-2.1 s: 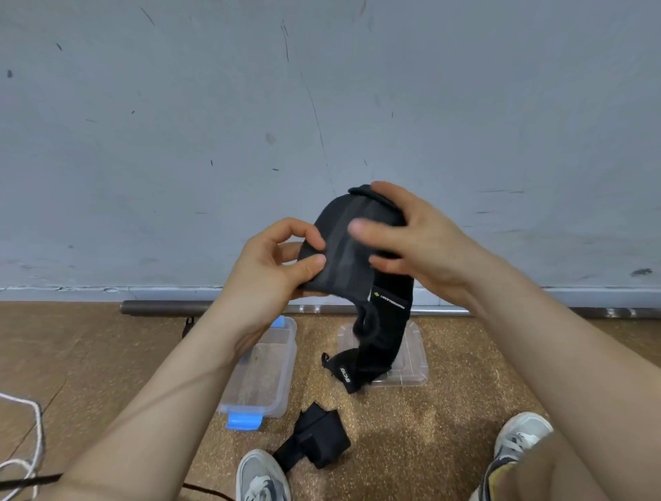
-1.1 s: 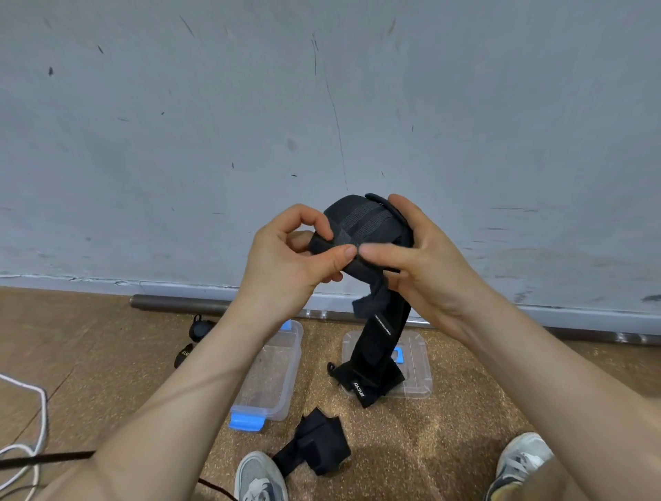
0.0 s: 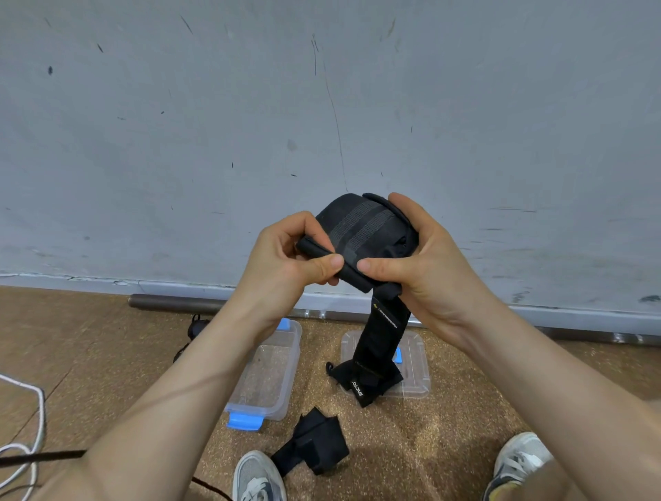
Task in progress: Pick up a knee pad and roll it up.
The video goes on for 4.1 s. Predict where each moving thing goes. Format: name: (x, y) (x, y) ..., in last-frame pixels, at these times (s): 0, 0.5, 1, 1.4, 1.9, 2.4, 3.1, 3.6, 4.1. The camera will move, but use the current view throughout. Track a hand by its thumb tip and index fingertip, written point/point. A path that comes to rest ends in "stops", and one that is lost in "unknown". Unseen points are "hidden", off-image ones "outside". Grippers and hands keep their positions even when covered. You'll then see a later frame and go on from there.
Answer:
long black knee wrap: (364, 246) (365, 253) (365, 249) (365, 260) (367, 251) (368, 267) (371, 271) (368, 272) (364, 273)
left hand: (344, 263)/(327, 255) (352, 263)/(344, 252) (347, 258)/(340, 253) (351, 269)/(347, 250) (363, 254)/(341, 249) (359, 291)/(354, 249) (358, 258)/(338, 258) (356, 277)/(359, 251) (357, 264)/(338, 267)
right hand: (355, 274)/(380, 201) (360, 277)/(376, 213) (351, 281)/(382, 203) (367, 285)/(365, 224) (372, 268)/(380, 205) (380, 273)/(368, 235) (363, 274)/(362, 238) (381, 258)/(369, 244) (372, 247)/(358, 248)

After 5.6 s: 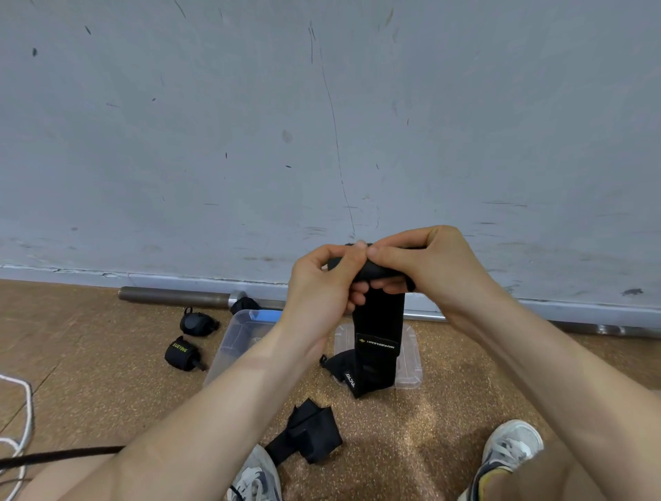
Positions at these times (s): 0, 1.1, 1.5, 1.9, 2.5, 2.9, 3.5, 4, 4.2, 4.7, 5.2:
long black knee wrap: (372, 274) (383, 254) (366, 232) (388, 227) (376, 230) (366, 238) (363, 239) (377, 250) (380, 248) (353, 249) (364, 238)
short black wrap with white logo: (344, 372) (344, 372) (359, 366) (355, 378) (366, 392) (365, 399) (368, 411) (381, 434) (381, 426) (360, 428) (370, 416)
left hand: (363, 242)/(367, 256) (358, 231)/(386, 257) (346, 209)/(372, 235) (351, 206)/(339, 231) (369, 220)/(353, 247) (350, 217)/(357, 210) (353, 232)/(359, 202) (367, 241)/(374, 219) (336, 216)/(345, 220) (352, 252)/(358, 219) (355, 238)/(351, 205)
right hand: (367, 250)/(365, 254) (372, 233)/(406, 197) (345, 259)/(351, 210) (396, 207)/(382, 200) (379, 215)/(380, 210) (368, 224)/(362, 213) (370, 240)/(354, 240) (383, 230)/(368, 232) (386, 240)/(379, 220) (369, 229)/(359, 232) (369, 245)/(364, 219)

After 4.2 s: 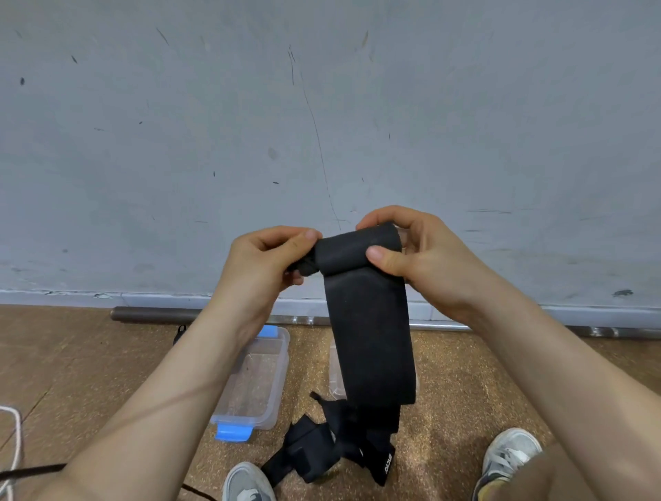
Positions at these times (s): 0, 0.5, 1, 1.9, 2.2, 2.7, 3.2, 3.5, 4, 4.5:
long black knee wrap: (359, 263) (333, 266) (343, 255) (351, 264) (348, 256) (362, 264) (353, 261) (357, 259) (359, 264) (362, 265)
short black wrap with white logo: (364, 445) (344, 448) (353, 435) (353, 440) (354, 426) (364, 438) (357, 429) (342, 437) (349, 410) (351, 436)
left hand: (315, 234)/(325, 238) (332, 269)/(335, 237) (335, 254)/(329, 223) (340, 258)/(338, 232) (340, 253)/(333, 226) (356, 267)/(344, 227) (340, 261)/(340, 237) (347, 264)/(342, 227) (339, 258)/(334, 230) (342, 251)/(342, 234)
right hand: (365, 255)/(357, 237) (346, 247)/(338, 249) (348, 262)/(343, 236) (357, 251)/(346, 240) (344, 259)/(343, 229) (363, 230)/(356, 237) (358, 223)/(343, 232) (353, 237)/(349, 233) (349, 252)/(355, 212) (352, 263)/(350, 223)

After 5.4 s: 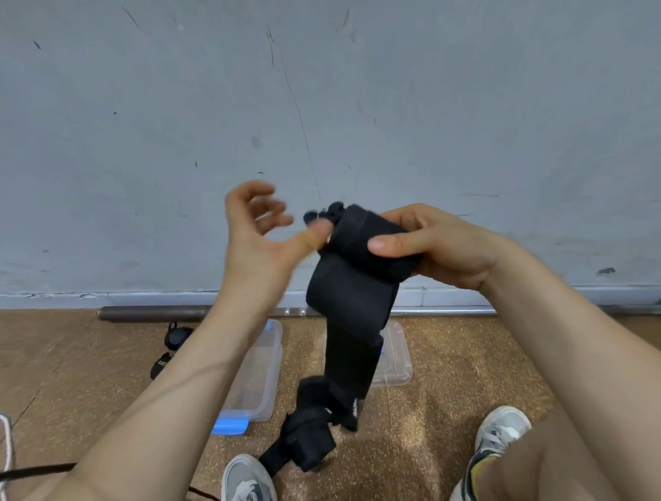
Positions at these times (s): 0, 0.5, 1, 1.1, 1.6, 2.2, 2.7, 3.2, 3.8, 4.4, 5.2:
long black knee wrap: (370, 253) (362, 249) (384, 236) (383, 225) (389, 222) (399, 223) (382, 241) (358, 264) (356, 249) (353, 250) (342, 247)
short black wrap with white logo: (327, 401) (348, 386) (364, 382) (379, 391) (302, 410) (338, 463) (354, 470) (348, 458) (355, 459) (347, 450) (350, 454)
left hand: (333, 229)/(289, 188) (348, 255)/(354, 253) (384, 299)/(382, 283) (377, 311)/(383, 291) (381, 304)/(383, 309) (359, 353)/(362, 330) (381, 261)/(391, 252) (335, 221)/(372, 239) (338, 238)/(349, 232) (338, 230)/(342, 229) (339, 248)/(326, 210)
right hand: (369, 249)/(353, 253) (353, 254)/(344, 246) (376, 242)/(371, 201) (379, 229)/(375, 183) (394, 213)/(398, 170) (393, 231)/(386, 200) (355, 248)/(362, 219) (354, 223)/(345, 232) (351, 222)/(354, 217) (348, 221)/(333, 230) (344, 210)/(332, 223)

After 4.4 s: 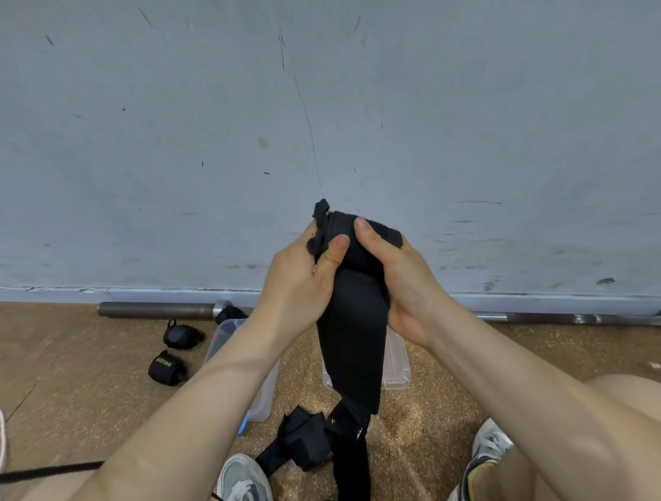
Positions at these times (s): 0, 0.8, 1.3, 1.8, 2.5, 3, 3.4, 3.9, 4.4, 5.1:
long black knee wrap: (359, 253) (349, 250) (345, 252) (349, 254) (355, 255) (354, 250) (347, 249) (347, 249) (357, 251) (360, 252)
short black wrap with white logo: (350, 452) (354, 457) (354, 450) (349, 448) (346, 439) (341, 424) (348, 421) (370, 416) (371, 411) (370, 386)
left hand: (346, 233)/(349, 232) (347, 251)/(335, 213) (358, 270)/(349, 222) (353, 282)/(355, 209) (359, 281)/(347, 211) (343, 258)/(344, 226) (338, 263)/(336, 217) (343, 252)/(341, 223) (347, 250)/(341, 214) (360, 259)/(343, 219)
right hand: (356, 225)/(339, 232) (353, 213)/(340, 226) (338, 256)/(343, 218) (345, 255)/(336, 227) (358, 256)/(343, 233) (349, 268)/(343, 214) (367, 225)/(341, 236) (359, 245)/(345, 212) (358, 247)/(349, 217) (353, 223)/(355, 204)

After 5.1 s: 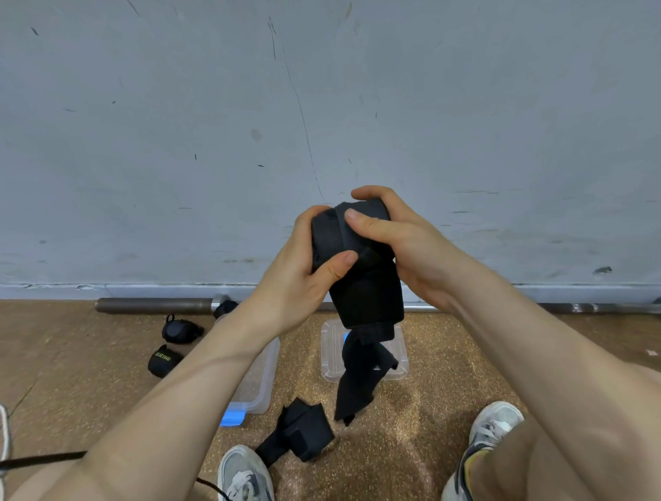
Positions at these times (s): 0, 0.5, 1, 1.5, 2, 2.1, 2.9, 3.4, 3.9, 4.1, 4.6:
long black knee wrap: (352, 243) (351, 232) (393, 183) (394, 186) (363, 218) (355, 230) (324, 247) (329, 253) (319, 261) (321, 266) (341, 259)
short black wrap with white logo: (362, 376) (346, 400) (363, 357) (314, 379) stops
left hand: (352, 249)/(335, 210) (351, 255)/(340, 194) (357, 339)/(354, 316) (316, 232)/(311, 189) (360, 281)/(368, 278) (357, 279)/(365, 276) (315, 234)/(309, 217) (322, 227)/(309, 248) (303, 225)/(310, 227) (309, 236)/(316, 234) (336, 255)/(342, 248)
right hand: (345, 213)/(347, 194) (345, 219)/(345, 188) (393, 174)/(408, 144) (386, 190)/(410, 149) (354, 222)/(365, 185) (349, 231)/(358, 195) (345, 238)/(325, 218) (336, 269)/(334, 227) (332, 289)/(314, 214) (336, 300)/(315, 195) (342, 231)/(324, 233)

